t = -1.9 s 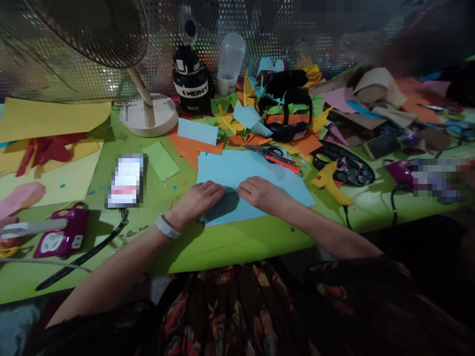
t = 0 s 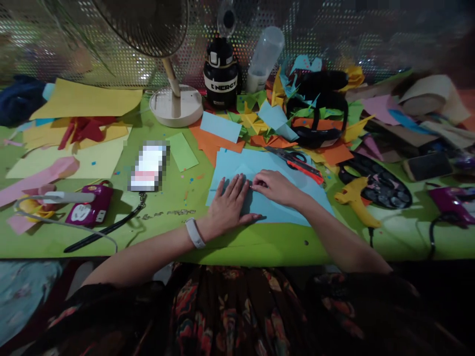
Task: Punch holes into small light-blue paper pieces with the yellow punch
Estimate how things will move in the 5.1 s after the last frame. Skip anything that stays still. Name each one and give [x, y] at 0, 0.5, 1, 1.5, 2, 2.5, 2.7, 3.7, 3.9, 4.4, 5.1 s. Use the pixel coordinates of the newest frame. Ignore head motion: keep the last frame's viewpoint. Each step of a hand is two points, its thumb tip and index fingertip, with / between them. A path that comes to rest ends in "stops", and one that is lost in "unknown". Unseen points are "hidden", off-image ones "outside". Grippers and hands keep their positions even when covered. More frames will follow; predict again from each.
folded light-blue paper: [248, 191] [250, 191] [254, 191] [259, 190] [265, 189] [252, 190] [252, 189] [251, 194] [249, 195] [248, 191] [250, 190]
left hand: [260, 217]/[251, 182] [261, 219]/[249, 182] [260, 218]/[252, 181] [261, 218]/[258, 183] [260, 217]/[259, 184] [255, 213]/[255, 183] [256, 214]/[256, 183] [256, 217]/[251, 185] [252, 223]/[243, 185] [245, 225]/[239, 185] [244, 223]/[236, 185]
right hand: [252, 187]/[255, 188] [254, 186]/[257, 188] [261, 189]/[264, 187] [268, 186]/[274, 187] [277, 182]/[282, 184] [244, 213]/[250, 183] [245, 212]/[250, 183] [247, 215]/[251, 185] [252, 217]/[259, 185] [269, 181]/[276, 179] [257, 195]/[272, 193]

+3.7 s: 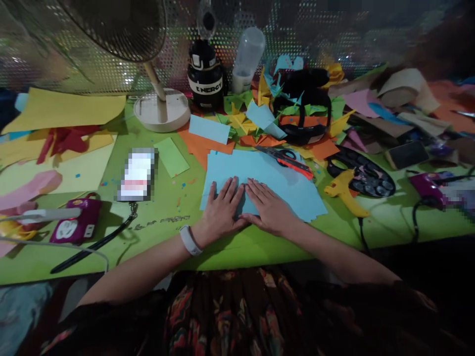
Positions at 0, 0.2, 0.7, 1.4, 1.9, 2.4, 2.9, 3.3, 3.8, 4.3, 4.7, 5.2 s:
folded light-blue paper: [244, 195] [243, 196] [241, 192] [243, 191] [242, 190] [236, 193] [241, 192] [241, 193] [234, 194] stops
left hand: [250, 218]/[244, 186] [248, 224]/[236, 187] [241, 226]/[231, 187] [240, 225]/[229, 187] [241, 225]/[230, 186] [220, 199]/[207, 187] [245, 195]/[229, 196] [240, 198]/[224, 199] [215, 199]/[197, 203] [214, 198]/[195, 201] [214, 198]/[194, 201] [216, 171]/[204, 179]
right hand: [241, 217]/[244, 186] [246, 217]/[252, 185] [261, 181]/[267, 178] [251, 195]/[265, 192] [249, 189]/[265, 189] [241, 195]/[258, 195] [240, 197]/[258, 196] [241, 197]/[258, 195] [249, 195]/[265, 195] [265, 186]/[281, 189] [266, 189]/[282, 193] [250, 192]/[253, 187]

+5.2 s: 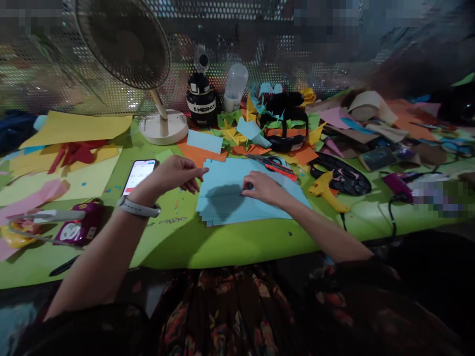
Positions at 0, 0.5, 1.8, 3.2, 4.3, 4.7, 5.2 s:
folded light-blue paper: [229, 195] [215, 176] [218, 180] [223, 184] [225, 177] stops
left hand: [210, 172]/[199, 181] [219, 167]/[215, 178] [216, 174]/[223, 174] [226, 184]/[222, 195] [215, 176]/[215, 179] stops
right hand: [242, 194]/[245, 189] [225, 182]/[231, 185] [221, 196]/[221, 193] [226, 187]/[227, 186] [230, 175]/[236, 183] stops

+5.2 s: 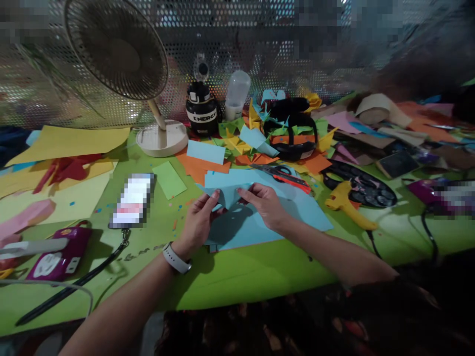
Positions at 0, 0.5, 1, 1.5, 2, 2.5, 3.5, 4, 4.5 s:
left hand: [220, 194]/[220, 194] [230, 202]/[229, 196] [231, 202]/[229, 201] [230, 201]/[228, 201] [232, 201]/[230, 201] [229, 200]/[227, 202] [235, 207]/[229, 200] [233, 206]/[225, 199] [233, 206]/[225, 196]
right hand: [239, 190]/[243, 198] [238, 190]/[244, 199] [238, 189]/[243, 198] [239, 188]/[242, 196] [238, 189]/[245, 200] [253, 172]/[252, 183] [232, 198]/[243, 204] stops

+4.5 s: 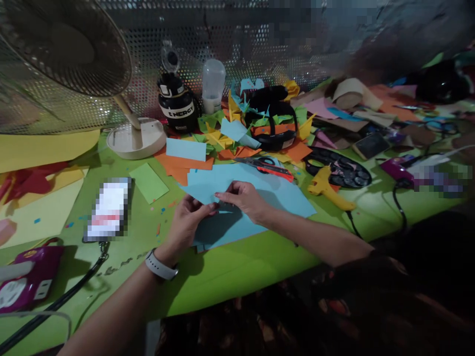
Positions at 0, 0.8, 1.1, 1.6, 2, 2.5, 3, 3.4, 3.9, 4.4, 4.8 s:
folded light-blue paper: [208, 191] [207, 189] [209, 195] [207, 192] [203, 187] [200, 187] [198, 184] [198, 186] [199, 185] [197, 182] [196, 183]
orange box cutter: [278, 173] [278, 173] [278, 173] [278, 173] [278, 173] [268, 170] [248, 166] [255, 151] [256, 155] [246, 135] [240, 133]
left hand: [216, 205]/[208, 195] [214, 203]/[204, 195] [216, 207]/[209, 195] [213, 208]/[201, 182] [204, 195]/[205, 201] [198, 192]/[196, 197] [195, 192]/[194, 196] stops
right hand: [215, 196]/[226, 198] [223, 182]/[231, 186] [230, 168]/[232, 180] [220, 200]/[230, 198] [212, 198]/[220, 191] [271, 175]/[273, 168] [250, 170]/[250, 159] [272, 165]/[269, 162] [255, 170]/[260, 151] [248, 152]/[253, 131] [243, 141]/[251, 122]

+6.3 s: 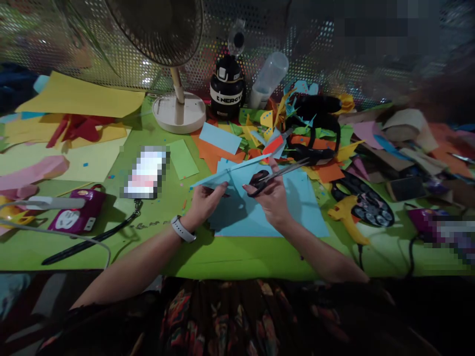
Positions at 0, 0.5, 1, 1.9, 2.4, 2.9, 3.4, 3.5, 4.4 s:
folded light-blue paper: [232, 176] [238, 177] [218, 163] [222, 167] [223, 168] [223, 166] [223, 165] [224, 166] [227, 169]
black-handled scissors: [269, 178] [270, 177] [246, 206] [243, 207] [243, 206] stops
left hand: [229, 183]/[225, 195] [234, 187]/[232, 196] [216, 172]/[214, 182] [223, 177]/[221, 187] [224, 178]/[222, 188] [224, 177]/[222, 186] [225, 176]/[221, 185] [226, 177]/[222, 185] [229, 182]/[225, 190]
right hand: [246, 185]/[263, 160] [254, 185]/[263, 169] [238, 220]/[240, 211] [234, 219]/[239, 216] [234, 218]/[239, 215] [235, 214]/[239, 214] stops

